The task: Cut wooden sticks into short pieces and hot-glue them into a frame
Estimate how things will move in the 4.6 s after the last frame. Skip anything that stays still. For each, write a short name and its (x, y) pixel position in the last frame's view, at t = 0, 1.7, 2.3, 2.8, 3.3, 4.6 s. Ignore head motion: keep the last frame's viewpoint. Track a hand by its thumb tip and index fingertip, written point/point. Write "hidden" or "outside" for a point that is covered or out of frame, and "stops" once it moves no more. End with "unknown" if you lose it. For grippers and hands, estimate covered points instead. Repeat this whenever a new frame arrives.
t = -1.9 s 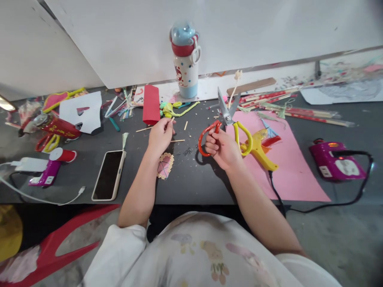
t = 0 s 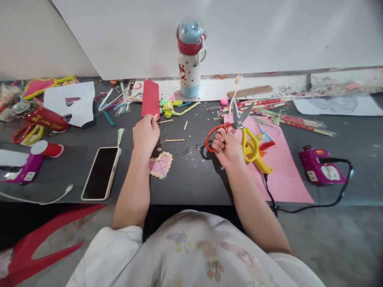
large scissors with one yellow and one red handle: (238, 130) (223, 124) (221, 127) (202, 142) (192, 147) (192, 148)
long thin wooden stick: (155, 117) hidden hidden (181, 126) (177, 129) (183, 129)
left hand: (154, 120)/(157, 121) (240, 138)/(249, 135) (214, 143)/(229, 133) (179, 120)/(183, 126) (181, 129)/(183, 133) (182, 131)/(180, 138)

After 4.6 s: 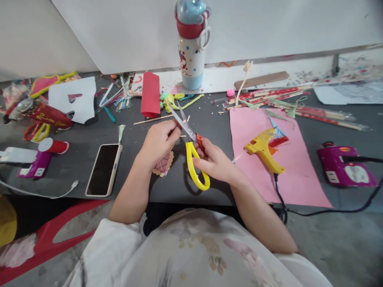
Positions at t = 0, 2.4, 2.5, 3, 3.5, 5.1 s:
large scissors with one yellow and one red handle: (193, 145) (211, 154) (200, 145) stops
long thin wooden stick: (183, 125) hidden hidden (192, 121) (194, 125) (192, 123)
left hand: (181, 127)/(180, 135) (221, 139)/(229, 137) (199, 125)/(205, 124) (191, 127)/(194, 122) (189, 130)/(195, 125) (185, 130)/(194, 127)

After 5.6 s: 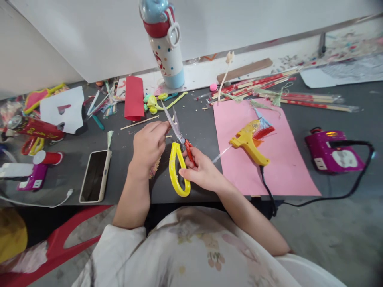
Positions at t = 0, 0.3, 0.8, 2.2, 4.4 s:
large scissors with one yellow and one red handle: (180, 148) (179, 147) (177, 151) (181, 141) (178, 149)
left hand: (163, 133)/(172, 129) (160, 133)/(170, 131) (158, 135)/(160, 141) (191, 149)/(174, 166) (163, 131)/(171, 132)

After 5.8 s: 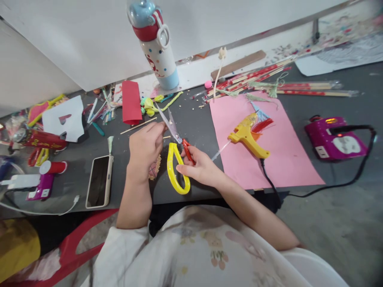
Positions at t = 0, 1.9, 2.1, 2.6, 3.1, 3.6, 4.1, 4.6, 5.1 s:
large scissors with one yellow and one red handle: (177, 147) (180, 146) (177, 146) (175, 149) (178, 149) (183, 145) stops
long thin wooden stick: (167, 124) (132, 142) (144, 136) (163, 126) (167, 125) stops
left hand: (159, 133)/(167, 131) (167, 138)/(175, 136) (159, 127)/(162, 122) (161, 130)/(165, 128) (165, 131)/(169, 127) (167, 133)/(168, 124) (166, 133)/(168, 125) (167, 134)/(169, 128) (166, 133)/(169, 130)
right hand: (174, 167)/(182, 158) (177, 162)/(182, 157) (176, 165)/(182, 157) (178, 164)/(182, 158) (182, 159)/(183, 159) (183, 162)/(183, 159) (183, 164)/(184, 158) (184, 163)/(184, 159) (183, 158)/(186, 161)

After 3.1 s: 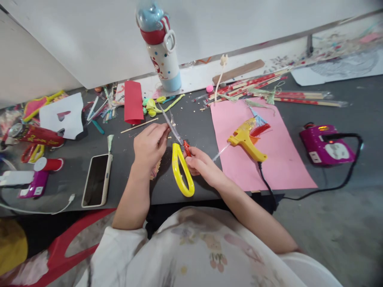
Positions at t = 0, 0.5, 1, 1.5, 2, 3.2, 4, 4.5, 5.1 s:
large scissors with one yellow and one red handle: (180, 149) (185, 145) (187, 145) (186, 144) (185, 146) (193, 130) (188, 149) (182, 137) (184, 138)
left hand: (168, 131)/(172, 128) (169, 133)/(171, 125) (169, 133)/(170, 126) (170, 134)/(171, 129) (169, 133)/(171, 131) (223, 158)/(231, 161) (186, 138)/(196, 135) (162, 126)/(165, 124) (160, 131)/(164, 129)

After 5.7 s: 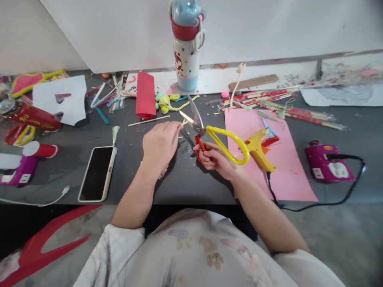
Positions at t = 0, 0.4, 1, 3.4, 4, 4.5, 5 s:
large scissors with one yellow and one red handle: (205, 134) (205, 136) (202, 138) (197, 136) (196, 141) (200, 141) (200, 141)
left hand: (181, 128)/(181, 127) (181, 127)/(181, 126) (182, 128)/(182, 128) (232, 154)/(235, 157) (181, 128)/(180, 126) (179, 131)/(180, 130) (180, 130)/(179, 130)
right hand: (202, 151)/(197, 150) (217, 141)/(195, 150) (211, 151)/(195, 153) unknown

